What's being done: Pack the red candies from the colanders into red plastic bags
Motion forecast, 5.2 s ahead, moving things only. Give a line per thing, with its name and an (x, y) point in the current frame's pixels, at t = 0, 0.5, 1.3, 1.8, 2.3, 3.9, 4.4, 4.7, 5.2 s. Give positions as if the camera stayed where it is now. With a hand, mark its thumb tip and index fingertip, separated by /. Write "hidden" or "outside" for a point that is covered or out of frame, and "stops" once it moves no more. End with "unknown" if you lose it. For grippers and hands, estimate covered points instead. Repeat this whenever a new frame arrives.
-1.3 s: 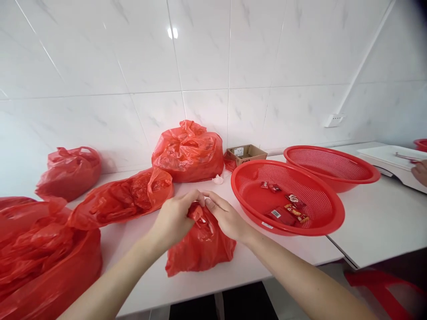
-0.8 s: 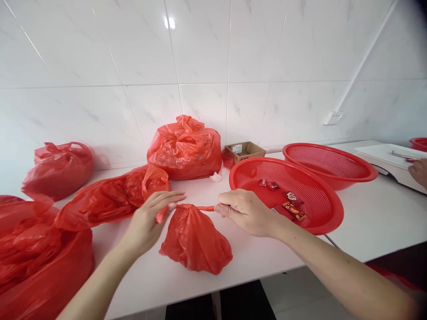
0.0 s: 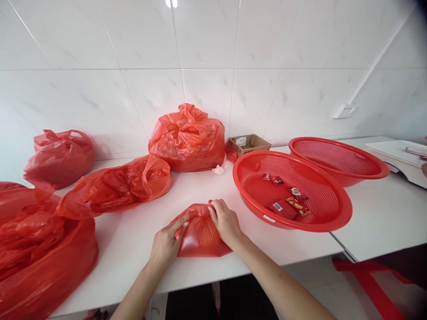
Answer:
small red plastic bag: (200, 233) (203, 232) (190, 230) (198, 244) (190, 221) hidden hidden hidden hidden
left hand: (185, 224)/(189, 215) (177, 229)/(189, 216) (140, 235)/(151, 256) (197, 205)/(197, 223) (195, 219)/(194, 219) unknown
right hand: (211, 208)/(208, 209) (215, 211)/(214, 214) (213, 182)/(219, 194) (179, 191)/(179, 193) (208, 216)/(205, 209) (213, 230)/(215, 236) (211, 236)/(214, 241) stops

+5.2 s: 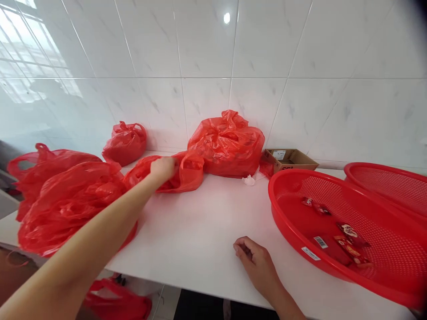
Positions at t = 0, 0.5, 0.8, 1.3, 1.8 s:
small red plastic bag: (175, 171) (211, 198) (250, 228) (245, 212) (237, 213)
right hand: (236, 245)/(237, 254) (248, 230)/(242, 225) (256, 226)/(250, 224) (269, 222)/(264, 230) (307, 218)/(293, 219)

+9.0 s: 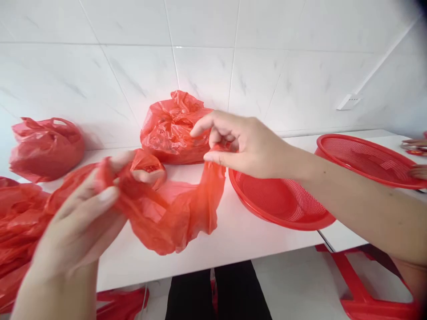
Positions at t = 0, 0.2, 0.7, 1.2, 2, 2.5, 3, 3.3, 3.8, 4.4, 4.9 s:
small red plastic bag: (175, 216) (183, 219) (177, 229) (187, 221) (210, 211) (212, 223) (200, 227) (192, 219) (195, 219) (201, 233) (193, 231)
left hand: (129, 184)/(140, 154) (183, 197)/(192, 171) (187, 175)/(188, 197) (179, 204)/(188, 202) (154, 213)/(164, 215) (212, 201)/(207, 203) (201, 197)/(197, 210) (196, 196)/(196, 198) (202, 214)/(198, 213) (196, 211)/(194, 213) (191, 205)/(192, 204)
right hand: (215, 151)/(201, 134) (183, 164)/(168, 145) (195, 191)/(198, 188) (192, 187)/(182, 183) (243, 179)/(246, 185) (198, 196)/(191, 204) (203, 179)/(203, 181) (206, 198)/(209, 195) (209, 212)/(201, 193) (199, 222)/(199, 222) (203, 208)/(196, 205)

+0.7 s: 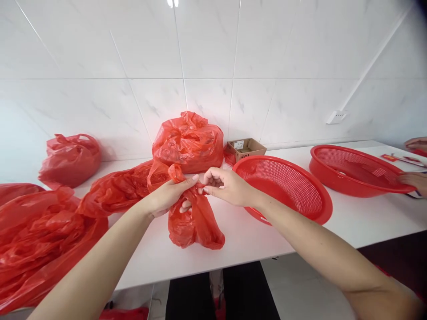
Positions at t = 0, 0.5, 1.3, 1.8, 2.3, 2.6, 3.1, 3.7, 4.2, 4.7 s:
small red plastic bag: (193, 220) (199, 217) (217, 209) (220, 219) (209, 224) (202, 217) (205, 217) (210, 231) (204, 227) (162, 199)
left hand: (200, 177)/(201, 195) (192, 203)/(200, 202) (173, 210)/(180, 212) (219, 200)/(215, 203) (210, 197)/(207, 209) (206, 197)/(205, 199) (211, 211)/(208, 211) (205, 210)/(204, 212) (202, 205)/(202, 204) (154, 173)/(151, 173)
right hand: (207, 189)/(209, 187) (203, 188)/(194, 186) (245, 183)/(248, 188) (208, 196)/(202, 202) (210, 183)/(211, 185) (214, 198)/(217, 196) (217, 211)/(210, 195) (208, 222)/(207, 222) (212, 206)/(205, 205) (201, 245)/(203, 250)

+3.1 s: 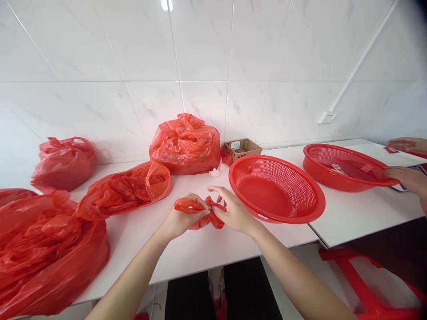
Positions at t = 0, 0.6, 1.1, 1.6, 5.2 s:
small red plastic bag: (204, 214) (208, 228) (203, 224) (162, 197) hidden
red plastic colander: (350, 168) (350, 168) (350, 168) (350, 168) (315, 156)
left hand: (209, 208)/(206, 209) (204, 208)/(203, 210) (200, 203)/(200, 202) (153, 172)/(150, 172) (243, 207)/(234, 197)
right hand: (215, 209)/(208, 193) (206, 220)/(206, 220) (210, 204)/(204, 202) (200, 241)/(203, 246) (315, 169)/(325, 168)

